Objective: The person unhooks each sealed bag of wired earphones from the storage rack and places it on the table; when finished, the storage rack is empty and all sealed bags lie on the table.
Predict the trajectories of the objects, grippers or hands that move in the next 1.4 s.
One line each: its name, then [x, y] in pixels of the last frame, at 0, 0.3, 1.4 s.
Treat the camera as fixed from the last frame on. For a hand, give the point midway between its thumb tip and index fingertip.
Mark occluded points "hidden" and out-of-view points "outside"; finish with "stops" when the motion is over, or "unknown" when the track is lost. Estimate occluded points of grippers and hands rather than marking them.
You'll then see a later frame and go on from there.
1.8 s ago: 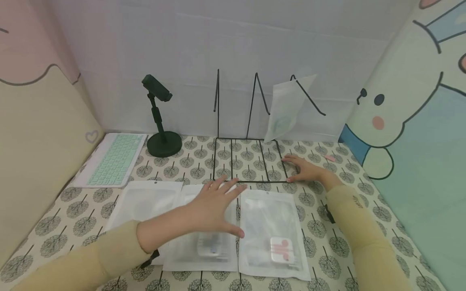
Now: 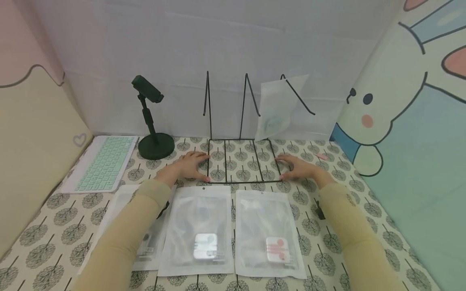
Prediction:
right hand: [277, 166] [283, 144] [298, 94]

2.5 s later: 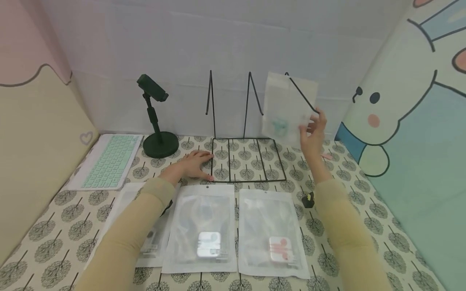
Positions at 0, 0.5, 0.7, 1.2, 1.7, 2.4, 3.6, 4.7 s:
translucent sealed bag with teal earphones: [289, 110] [293, 115] [297, 117] [307, 121] [321, 130] [337, 148] [347, 206] [338, 217]
right hand: [308, 116] [308, 119] [311, 120] [323, 124] [337, 129] [358, 144] [363, 193] [352, 211]

